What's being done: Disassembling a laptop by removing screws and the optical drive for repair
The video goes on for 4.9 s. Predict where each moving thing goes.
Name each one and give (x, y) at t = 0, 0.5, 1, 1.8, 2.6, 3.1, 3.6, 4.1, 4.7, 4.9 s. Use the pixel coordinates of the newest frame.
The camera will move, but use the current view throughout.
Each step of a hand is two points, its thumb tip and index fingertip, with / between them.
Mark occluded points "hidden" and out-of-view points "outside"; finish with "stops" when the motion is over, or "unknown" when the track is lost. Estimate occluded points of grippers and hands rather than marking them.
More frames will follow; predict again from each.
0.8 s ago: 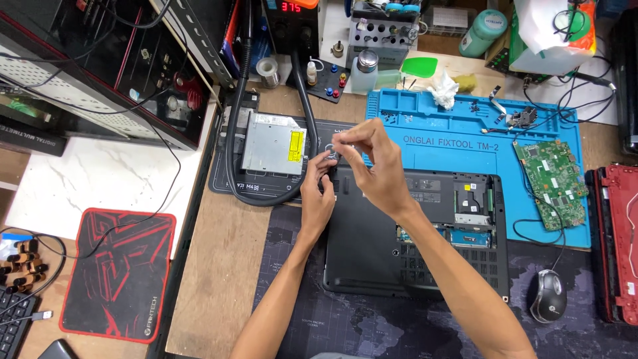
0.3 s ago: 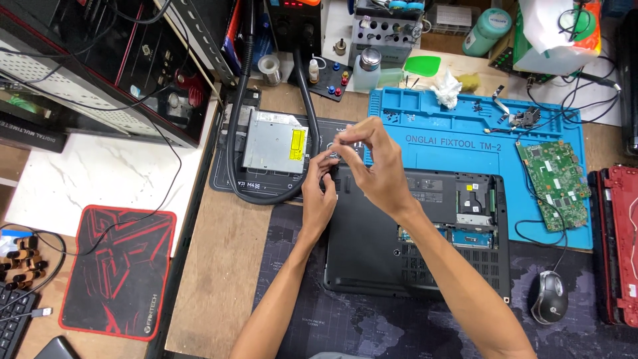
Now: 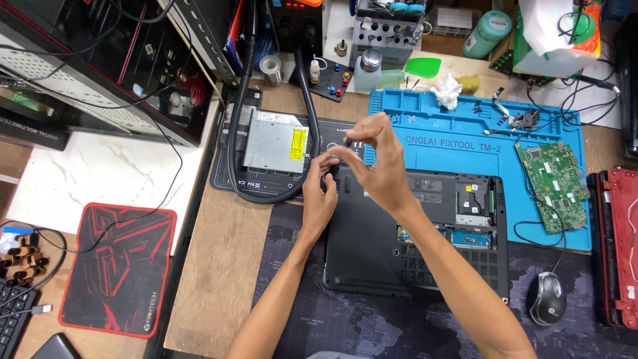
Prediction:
dark-handled precision screwdriver: (344, 150) (340, 151) (342, 152) (341, 153) (379, 143) (423, 171) (427, 168) (424, 156) (395, 45) (379, 34)
left hand: (328, 176)/(332, 151) (330, 175)/(336, 156) (332, 175)/(337, 156) (335, 173)/(338, 154) (339, 170)/(341, 165) (351, 162)/(352, 163) (386, 116)/(392, 112) (360, 153)/(367, 146) (351, 148)/(360, 145) (350, 148)/(359, 145)
right hand: (337, 147)/(353, 135) (336, 151)/(350, 137) (340, 150)/(355, 142) (346, 150)/(355, 142) (389, 137)/(408, 121) (446, 145)/(465, 131) (448, 146)/(465, 129) (454, 143)/(472, 134) (394, 49)/(399, 50) (382, 42)/(380, 44)

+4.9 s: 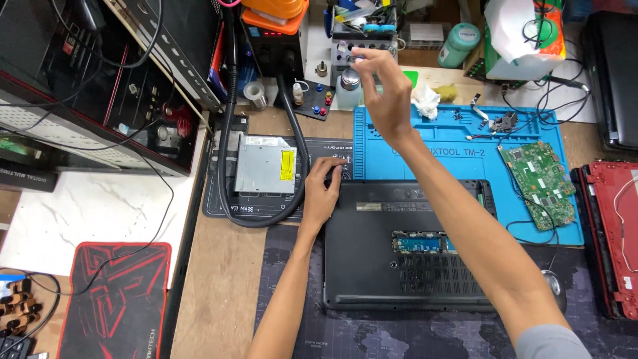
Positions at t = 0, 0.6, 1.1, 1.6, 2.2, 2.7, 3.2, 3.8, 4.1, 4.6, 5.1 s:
black laptop: (413, 244) (413, 244) (414, 246) (412, 247) (410, 246) (409, 245) (406, 245) (392, 249) (388, 229) (404, 155) (443, 164)
small black pry tool: hidden (353, 60) (420, 146) (416, 179) (414, 181) (415, 180) (419, 180) (429, 177) (471, 191) (445, 225) (410, 244)
left hand: (338, 166)/(347, 162) (338, 166)/(348, 161) (338, 169)/(348, 165) (438, 323)/(452, 317) (424, 315)/(434, 314) (423, 320)/(436, 316) (414, 310)/(431, 316) (388, 306)/(389, 303) (363, 268)/(339, 248) (409, 152)/(411, 113) (450, 161)/(478, 139)
right hand: (357, 66)/(356, 68) (352, 51)/(355, 58) (401, 134)/(401, 141) (404, 180)/(415, 179) (404, 180)/(414, 182) (404, 180)/(414, 181) (403, 177)/(415, 181) (403, 182)/(433, 189) (446, 186)/(448, 199) (429, 214)/(421, 230) (411, 251)/(394, 232)

